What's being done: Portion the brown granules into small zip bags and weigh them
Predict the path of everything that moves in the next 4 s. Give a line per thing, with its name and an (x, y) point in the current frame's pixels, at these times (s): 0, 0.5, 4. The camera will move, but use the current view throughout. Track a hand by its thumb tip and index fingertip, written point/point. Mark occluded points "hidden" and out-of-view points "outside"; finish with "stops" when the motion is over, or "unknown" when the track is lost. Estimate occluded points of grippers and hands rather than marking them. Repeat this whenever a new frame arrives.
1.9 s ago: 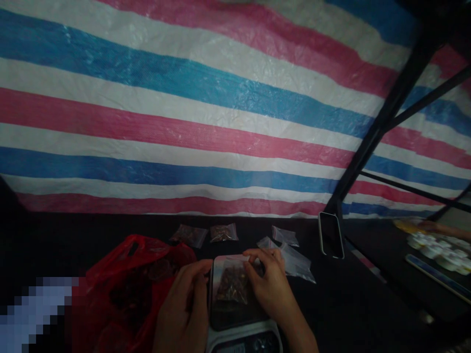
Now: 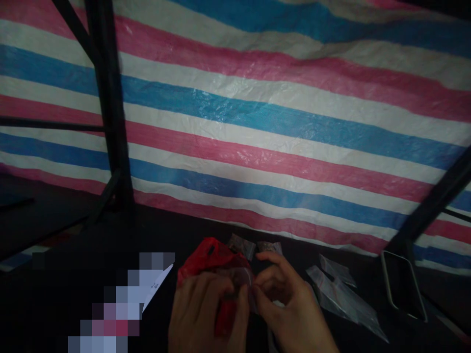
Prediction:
small clear zip bag of brown granules: (244, 288) (252, 298) (250, 287)
left hand: (242, 286)/(236, 295) (249, 279)/(247, 299) (240, 277)/(221, 276)
right hand: (247, 285)/(253, 258) (241, 303)/(252, 263) (243, 300)/(235, 279)

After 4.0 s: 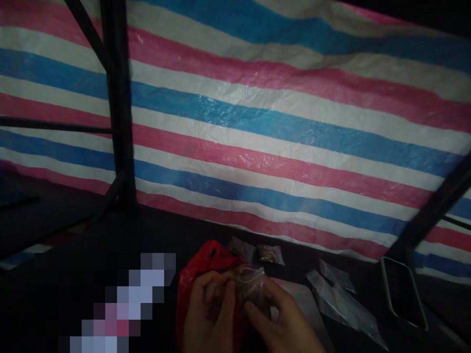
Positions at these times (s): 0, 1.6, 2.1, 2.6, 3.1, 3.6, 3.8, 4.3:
small clear zip bag of brown granules: (250, 289) (300, 319) (300, 319) (288, 307) (192, 295) (178, 300) (171, 292) (201, 297)
right hand: (243, 302)/(235, 281) (324, 282)/(315, 286) (315, 280)/(308, 283) (304, 279)/(299, 274) (239, 279)/(232, 267) (219, 292)/(198, 282) (217, 288)/(201, 278) (222, 288)/(202, 278)

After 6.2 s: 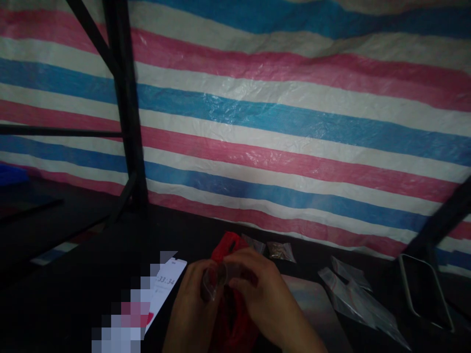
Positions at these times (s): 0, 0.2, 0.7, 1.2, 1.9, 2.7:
small clear zip bag of brown granules: (211, 285) (215, 285) (215, 283) (240, 296) (311, 293) (323, 314)
left hand: (220, 274)/(218, 270) (221, 277)/(221, 271) (220, 271)/(220, 268) (226, 275)/(236, 259) (300, 282)/(298, 289) (288, 284)/(290, 282)
right hand: (236, 282)/(218, 264) (235, 284)/(211, 270) (238, 278)/(225, 261) (242, 277)/(234, 264) (327, 276)/(313, 283) (344, 278)/(334, 282)

